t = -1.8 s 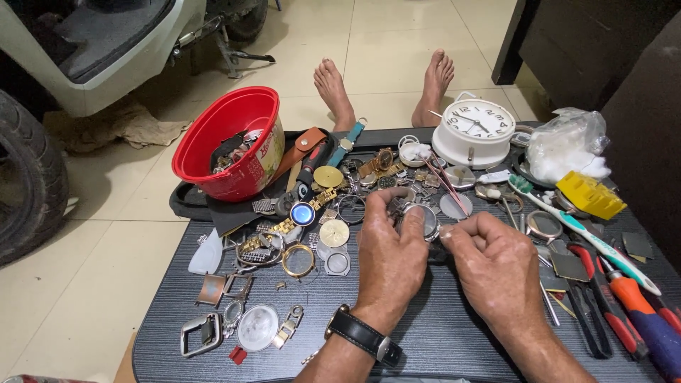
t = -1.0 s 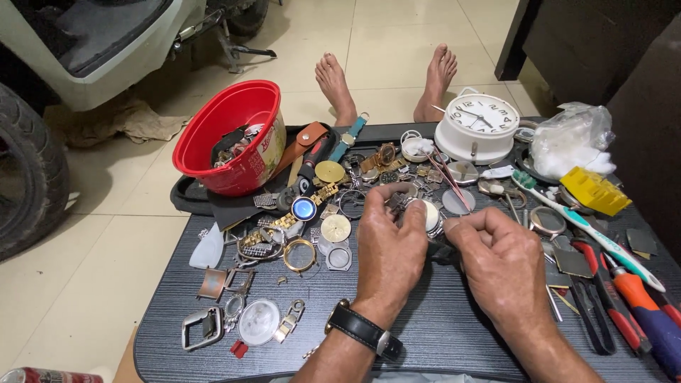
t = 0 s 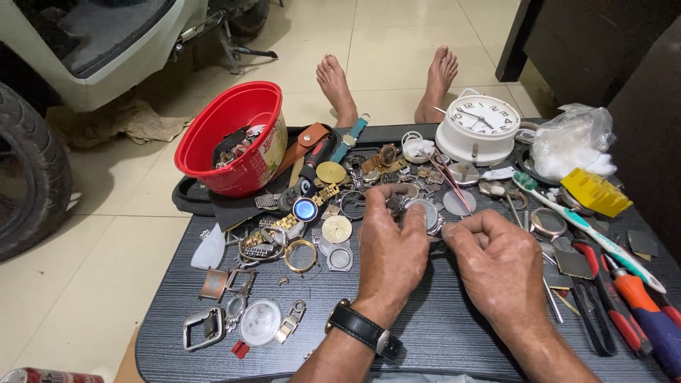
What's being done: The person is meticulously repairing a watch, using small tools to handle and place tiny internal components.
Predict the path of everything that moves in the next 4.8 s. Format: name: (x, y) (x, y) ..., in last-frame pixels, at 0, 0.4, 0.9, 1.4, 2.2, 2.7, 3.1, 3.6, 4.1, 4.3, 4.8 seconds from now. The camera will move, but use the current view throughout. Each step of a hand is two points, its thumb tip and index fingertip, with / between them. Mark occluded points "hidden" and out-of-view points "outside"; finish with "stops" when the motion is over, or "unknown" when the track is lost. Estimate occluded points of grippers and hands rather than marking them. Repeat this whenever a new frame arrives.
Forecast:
silver metal-band wristwatch: (425, 216) (424, 214) (428, 214) (418, 211) (435, 220) (437, 218) (425, 207) (426, 208) (429, 208) (428, 209) (413, 204)
red tweezers with cotton wad: (452, 184) (452, 184) (452, 184) (452, 184) (452, 184) (452, 184) (452, 184) (452, 184) (442, 172) (441, 168) (456, 182)
thin silver precision screwdriver: hidden hidden hidden hidden hidden hidden (473, 225) (464, 246) stops
left hand: (420, 210)/(406, 189) (424, 202)/(404, 188) (437, 226)/(431, 190) (440, 209)/(417, 190) (430, 231)/(418, 183) (435, 219)/(429, 197) (411, 209)/(398, 186) (413, 207)/(409, 191) (418, 203)/(410, 190) (420, 205)/(411, 192) (408, 198)/(402, 187)
right hand: (452, 233)/(454, 248) (460, 218)/(454, 226) (480, 210)/(473, 212) (439, 237)/(442, 211) (453, 216)/(447, 224) (464, 211)/(458, 212) (468, 233)/(467, 217) (472, 225)/(473, 218) (443, 187)/(468, 178) (457, 179)/(465, 184) (479, 205)/(483, 212)

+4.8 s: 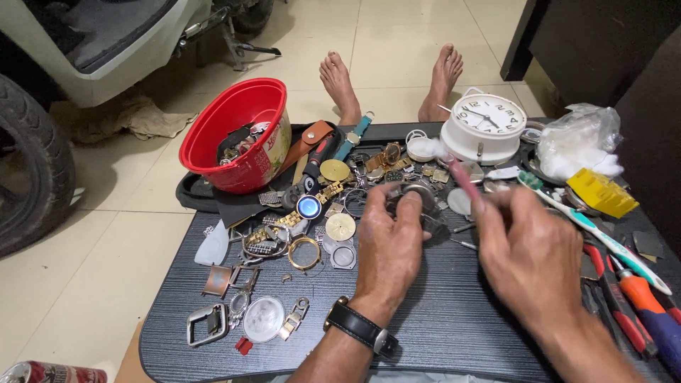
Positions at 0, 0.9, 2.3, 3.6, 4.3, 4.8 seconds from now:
silver metal-band wristwatch: (419, 203) (425, 216) (421, 210) (425, 218) stops
red tweezers with cotton wad: (464, 181) (452, 223) (451, 229) (451, 222) (458, 219) (465, 213)
left hand: (415, 197)/(408, 186) (415, 192)/(419, 197) (416, 196)/(415, 191) (415, 202)/(427, 192) (418, 213)/(423, 185) (422, 215)/(431, 189)
right hand: (486, 205)/(490, 212) (469, 246)/(467, 235) (454, 247)/(457, 234) (466, 244)/(462, 238) (473, 241)/(473, 240) (479, 233)/(478, 234)

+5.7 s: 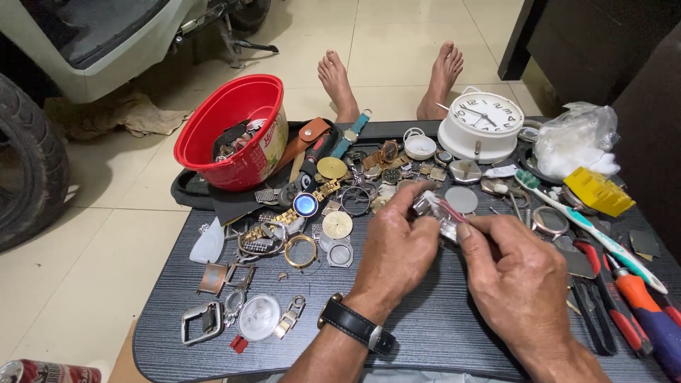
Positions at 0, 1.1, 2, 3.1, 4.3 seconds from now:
silver metal-band wristwatch: (435, 215) (423, 208) (434, 221) (420, 214) (433, 221)
red tweezers with cotton wad: (452, 213) (444, 224) (446, 221) (447, 231) (477, 215)
left hand: (428, 226)/(432, 182) (429, 201)/(424, 192) (428, 195)/(437, 194) (407, 187)/(418, 196) (429, 193)/(423, 194)
right hand: (467, 235)/(466, 231) (459, 245)/(456, 241) (459, 240)/(457, 238) (465, 253)/(462, 247) (488, 238)/(489, 240)

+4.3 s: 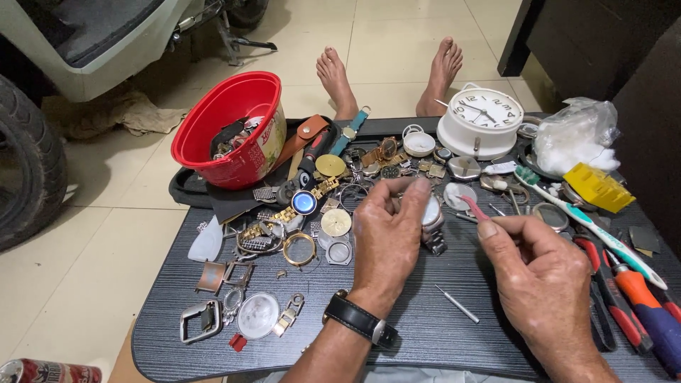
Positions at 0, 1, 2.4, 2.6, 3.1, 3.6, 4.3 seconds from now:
red tweezers with cotton wad: (476, 211) (453, 220) (452, 222) (458, 218) (463, 216) (463, 211) (455, 220)
left hand: (426, 188)/(421, 189) (434, 198)/(437, 190) (422, 204)/(436, 190) (421, 205)/(429, 185) (433, 228)/(425, 170) (435, 229)/(432, 174) (426, 207)/(430, 179)
right hand: (486, 233)/(487, 235) (466, 243)/(463, 234) (462, 246)/(460, 235) (471, 241)/(472, 235) (477, 236)/(476, 237) (478, 233)/(478, 232) (468, 247)/(468, 237)

